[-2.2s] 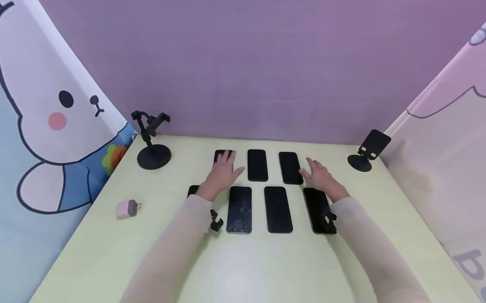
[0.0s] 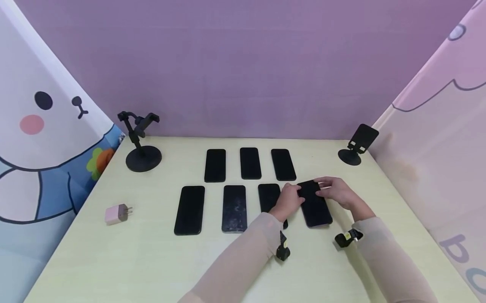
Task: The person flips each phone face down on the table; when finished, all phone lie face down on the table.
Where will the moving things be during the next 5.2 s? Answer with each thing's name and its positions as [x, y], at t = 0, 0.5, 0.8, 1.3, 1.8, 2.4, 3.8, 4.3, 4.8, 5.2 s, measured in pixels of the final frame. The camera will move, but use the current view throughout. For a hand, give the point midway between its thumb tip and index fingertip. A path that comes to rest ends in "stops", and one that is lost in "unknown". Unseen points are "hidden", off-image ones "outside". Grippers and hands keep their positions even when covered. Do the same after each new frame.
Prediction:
left hand: [301, 193] [305, 192] [310, 188] [307, 182] [304, 183] [302, 189] [285, 187] [264, 192] stops
right hand: [314, 187] [314, 182] [312, 181] [311, 185] [309, 188] [309, 191] [298, 186] [278, 193] [276, 193] [278, 188]

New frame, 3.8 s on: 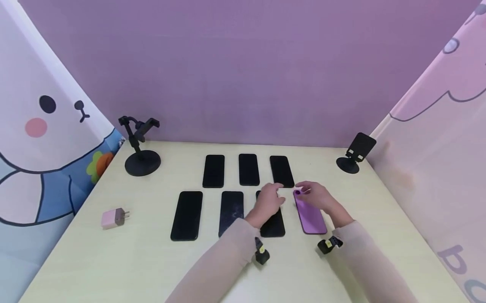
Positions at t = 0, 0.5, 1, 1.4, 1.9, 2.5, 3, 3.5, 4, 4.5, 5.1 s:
black phone: [271, 215] [270, 213] [271, 213] [273, 211] [278, 209] [279, 208] [277, 208] [275, 211] stops
left hand: [283, 193] [261, 197] [261, 199] [263, 199] [269, 195] [272, 188] [271, 187] [267, 191] [264, 194] stops
right hand: [296, 192] [275, 199] [274, 199] [275, 194] [276, 188] [277, 188] [274, 192] [273, 197] stops

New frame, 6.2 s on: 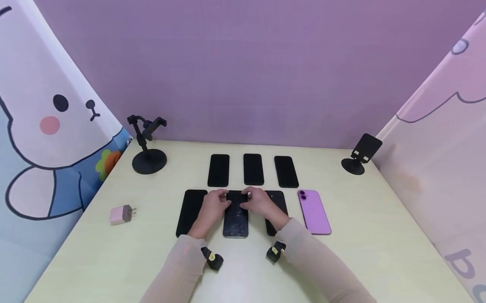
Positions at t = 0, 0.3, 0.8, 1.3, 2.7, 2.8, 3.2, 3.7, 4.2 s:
left hand: [228, 198] [229, 198] [230, 197] [234, 196] [233, 188] [232, 189] [228, 194] [226, 196] [203, 191]
right hand: [240, 200] [239, 199] [242, 195] [242, 191] [237, 194] [237, 195] [237, 198] [238, 199] [222, 195]

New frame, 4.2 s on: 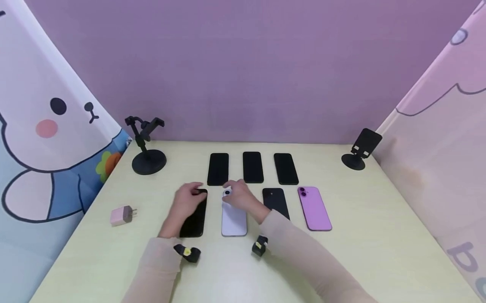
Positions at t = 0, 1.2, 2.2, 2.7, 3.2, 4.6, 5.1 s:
left hand: [203, 190] [185, 198] [192, 191] [190, 186] [189, 191] [208, 174] [210, 176]
right hand: [222, 194] [197, 198] [194, 189] [193, 188] [194, 195] [220, 173] [219, 175]

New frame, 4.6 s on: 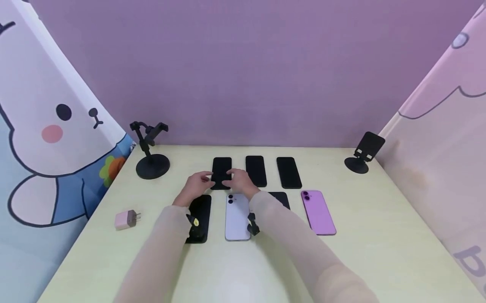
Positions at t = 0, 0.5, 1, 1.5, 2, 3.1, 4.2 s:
left hand: [211, 177] [213, 180] [213, 179] [216, 178] [221, 173] [219, 167] [213, 177]

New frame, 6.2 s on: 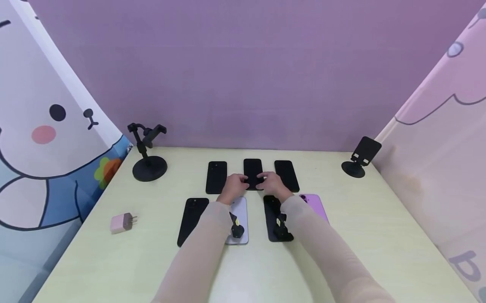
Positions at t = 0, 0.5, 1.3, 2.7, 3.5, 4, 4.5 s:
left hand: [247, 181] [247, 181] [247, 181] [255, 176] [254, 170] [249, 176] [247, 180]
right hand: [256, 181] [256, 181] [256, 180] [259, 170] [256, 174] [256, 180] [257, 182]

